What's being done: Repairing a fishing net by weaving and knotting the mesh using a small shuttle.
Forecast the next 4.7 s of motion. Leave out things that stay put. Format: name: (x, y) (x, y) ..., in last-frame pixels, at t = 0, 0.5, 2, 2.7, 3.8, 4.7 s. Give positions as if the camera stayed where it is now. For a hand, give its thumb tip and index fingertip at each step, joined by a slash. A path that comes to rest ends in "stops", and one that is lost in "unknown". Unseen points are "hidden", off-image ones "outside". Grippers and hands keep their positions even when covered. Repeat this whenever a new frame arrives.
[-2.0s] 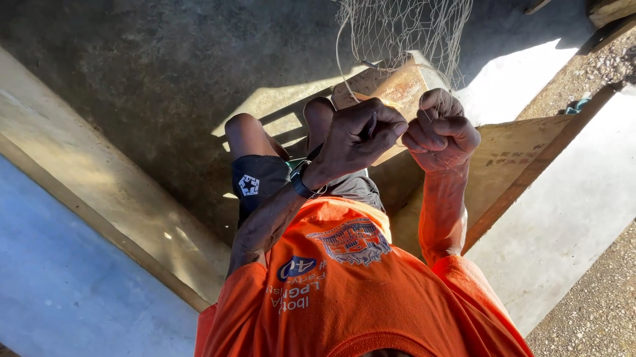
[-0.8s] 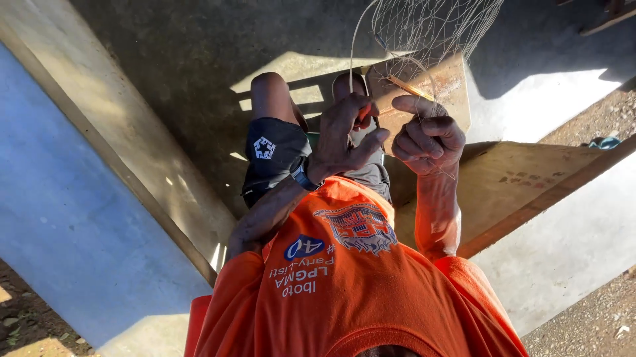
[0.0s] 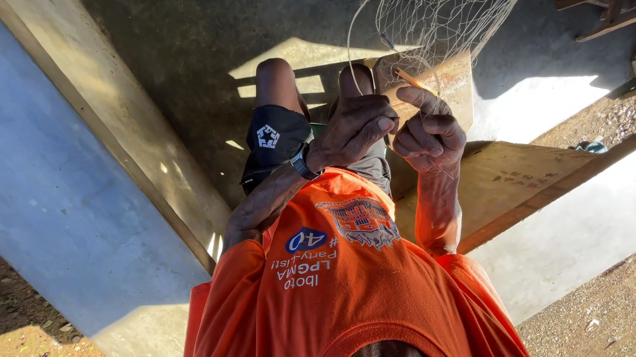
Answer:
white fishing net: (437, 32) (444, 39) (545, 41) (511, 57) (487, 126) (498, 115)
small knife with dark wooden handle: hidden hidden (444, 130) (407, 118) (387, 187) (380, 209)
left hand: (386, 114)/(391, 135) (396, 140)/(376, 158) (496, 96)/(498, 94) (445, 104)/(441, 109) (419, 179)/(416, 178) (418, 198)/(422, 197)
right hand: (427, 129)/(399, 91) (433, 115)/(431, 111) (517, 172)/(516, 163) (495, 161)/(471, 114) (471, 166)/(473, 155) (494, 202)/(480, 151)

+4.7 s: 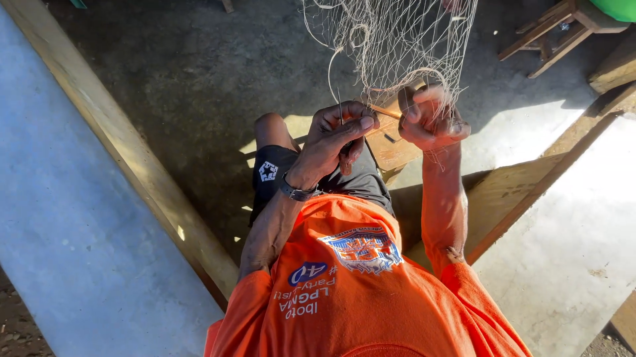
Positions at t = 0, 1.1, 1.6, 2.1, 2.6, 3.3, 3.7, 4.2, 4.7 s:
white fishing net: (402, 45) (410, 67) (398, 70) (401, 79) (397, 72) (391, 71) (392, 76) (387, 78) (389, 81)
small knife with dark wooden handle: (344, 141) (346, 152) (345, 147) (344, 143) (343, 138) (349, 134) (347, 146) (335, 154) hidden
left hand: (369, 121)/(373, 121) (361, 143)/(359, 123) (360, 125)/(360, 125) (353, 137)/(356, 151) (373, 136)/(353, 119) (346, 122)/(348, 117) (352, 134)/(344, 161) (335, 129)/(357, 140) (337, 155)/(349, 180)
right hand: (444, 130)/(414, 90) (438, 138)/(400, 105) (427, 136)/(390, 107) (417, 141)/(379, 117) (402, 140)/(371, 112) (380, 140)/(359, 113) (380, 145)/(363, 126) (379, 153)/(358, 128) (382, 153)/(372, 132)

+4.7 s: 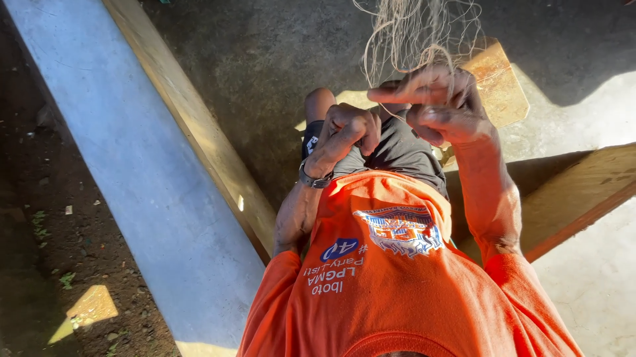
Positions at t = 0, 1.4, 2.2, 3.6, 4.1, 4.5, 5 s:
white fishing net: (419, 35) (447, 10) (458, 22) (420, 41) (417, 46) (412, 49) (457, 31)
small knife with dark wooden handle: hidden (382, 113) (370, 112) (363, 117) (369, 132) (373, 126) (378, 118)
left hand: (357, 121)/(374, 149) (399, 106)/(411, 85) (396, 109)/(398, 111) (376, 112)/(372, 111) (367, 112)/(380, 129) (375, 134)/(380, 156) (402, 118)/(409, 111)
right hand: (409, 118)/(401, 96) (489, 92)/(471, 79) (488, 87)/(472, 76) (414, 90)/(412, 82) (415, 90)/(411, 83) (411, 91)/(409, 89) (468, 84)/(462, 86)

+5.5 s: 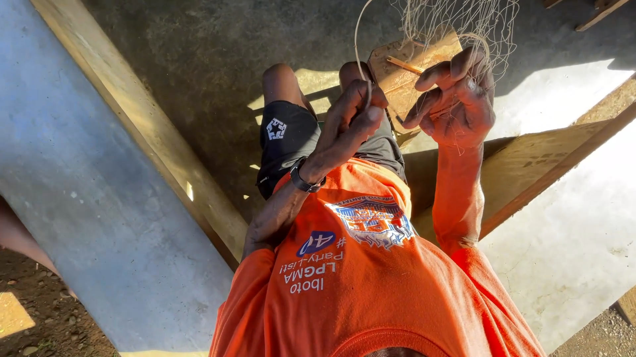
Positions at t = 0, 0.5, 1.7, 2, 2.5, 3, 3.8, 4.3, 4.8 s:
white fishing net: (457, 24) (450, 30) (436, 33) (449, 25) (446, 26) (451, 26) (448, 29) (437, 30) (460, 30)
small knife with dark wooden handle: (364, 107) (375, 120) (372, 121) (372, 122) (397, 100) (399, 101) (388, 111) (386, 118) (372, 115)
left hand: (375, 109)/(382, 109) (386, 119)/(388, 111) (392, 140)/(376, 157) (405, 120)/(382, 119) (406, 101)/(407, 109) (410, 105)/(404, 98) (389, 101)/(386, 131) (390, 109)/(372, 140) (395, 115)/(377, 128)
right hand: (460, 82)/(453, 82) (449, 84)/(443, 83) (451, 85)/(446, 83) (453, 87)/(448, 84) (453, 87)/(447, 86) (456, 86)/(446, 85) (452, 85)/(449, 83) (447, 89)/(448, 84) (468, 80)/(466, 77)

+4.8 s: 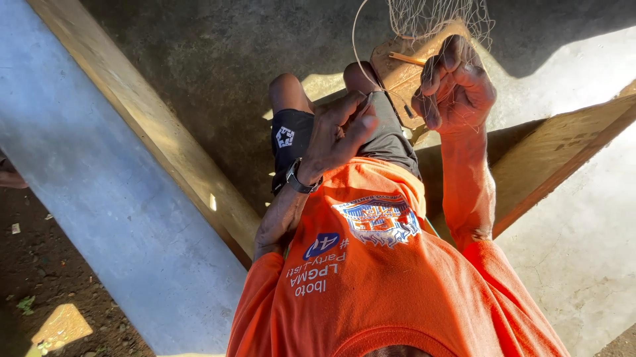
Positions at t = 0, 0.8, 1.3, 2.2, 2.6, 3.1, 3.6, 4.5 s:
white fishing net: (435, 22) (430, 1) outside outside outside outside outside outside
small knife with dark wooden handle: (353, 117) (342, 102) (340, 98) (416, 40) (324, 70) (301, 86) (288, 106) (299, 117)
left hand: (374, 115)/(361, 129) (353, 74)/(354, 81) (349, 72)/(348, 78) outside (314, 33)/(323, 23) (304, 54)/(301, 54) (295, 78)/(292, 81) (299, 92)/(296, 88)
right hand: (452, 70)/(449, 68) (457, 52)/(448, 50) (466, 48)/(456, 48) outside outside (471, 1)/(458, 4) (356, 17)/(286, 26) (414, 31)/(404, 40)

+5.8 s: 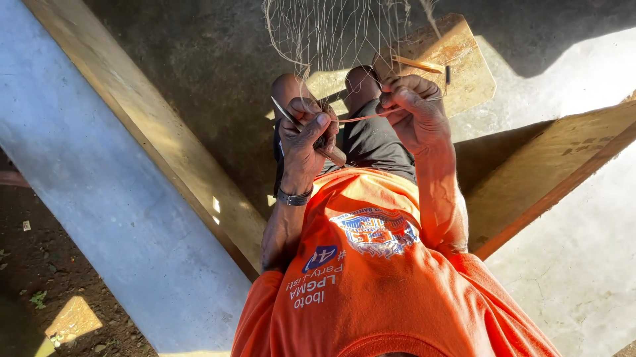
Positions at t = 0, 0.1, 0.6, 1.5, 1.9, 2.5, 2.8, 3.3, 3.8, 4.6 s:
white fishing net: (338, 45) (346, 40) (361, 39) (361, 47) (368, 55) (385, 56) (395, 52) (386, 51) (386, 47) (392, 44)
small knife with dark wooden handle: (314, 138) (316, 136) (330, 134) (339, 145) (342, 142) (348, 148) (352, 148) (361, 141) (365, 139) (347, 145)
left hand: (325, 117)/(317, 114) (328, 115)/(322, 110) (351, 119)/(347, 115) (340, 118)/(340, 117) (350, 115)/(349, 117) (352, 145)/(358, 140) (356, 144)/(366, 140) (361, 140)/(373, 132) (363, 139)/(374, 134) (354, 131)/(365, 128)
right hand: (399, 94)/(398, 92) (413, 93)/(407, 92) (389, 91)/(414, 100) (394, 111)/(419, 116) (401, 115)/(426, 113) (393, 122)/(419, 126) (391, 123)/(416, 126) (389, 125)/(414, 130) (389, 128)/(415, 134) (411, 126)/(433, 121)

